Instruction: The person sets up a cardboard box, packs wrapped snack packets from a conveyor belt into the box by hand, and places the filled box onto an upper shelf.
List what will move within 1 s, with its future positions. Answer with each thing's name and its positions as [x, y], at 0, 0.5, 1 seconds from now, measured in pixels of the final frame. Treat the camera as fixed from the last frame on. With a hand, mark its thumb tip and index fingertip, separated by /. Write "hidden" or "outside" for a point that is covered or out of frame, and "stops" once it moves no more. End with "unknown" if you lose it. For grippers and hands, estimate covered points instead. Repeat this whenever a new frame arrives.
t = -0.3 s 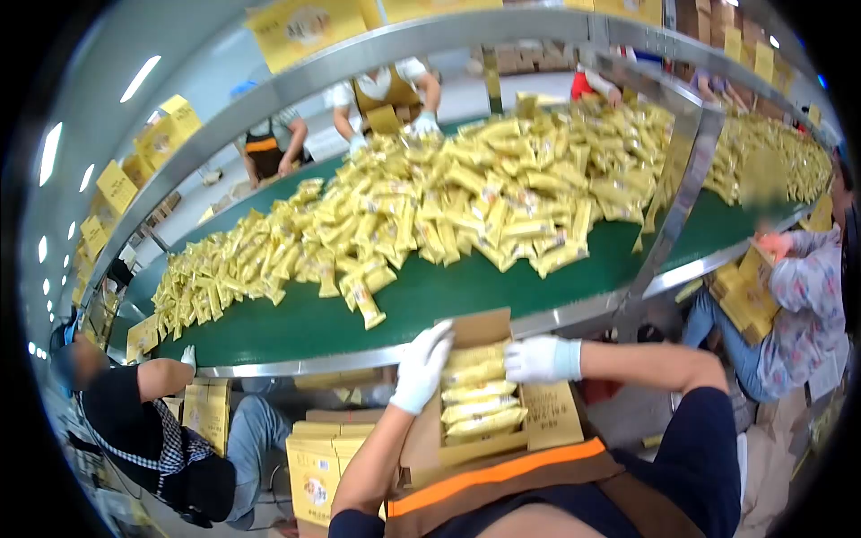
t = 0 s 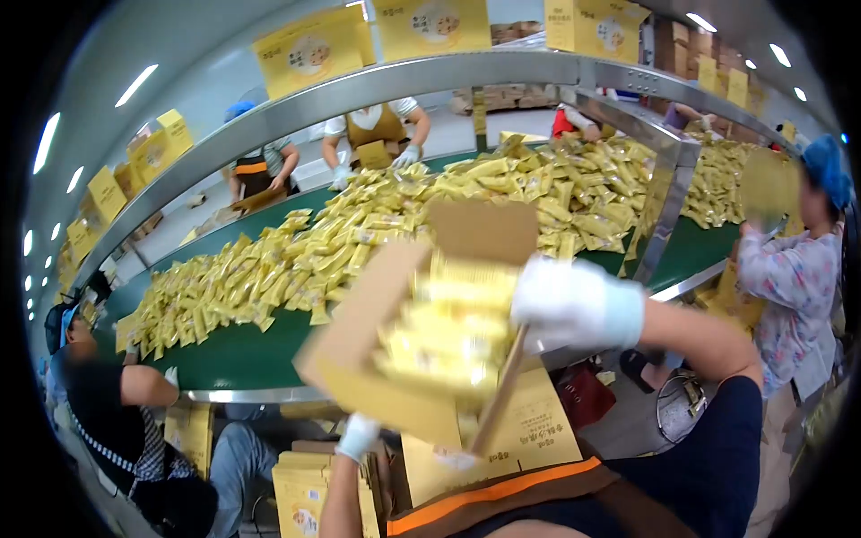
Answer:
open yellow cardboard box of snack packets: [433, 334] [534, 41] [460, 278]
left hand: [392, 413]/[394, 402] [429, 418]/[417, 400] [368, 366]/[390, 349]
right hand: [530, 342]/[525, 321] [602, 47]/[599, 19] [520, 318]/[523, 300]

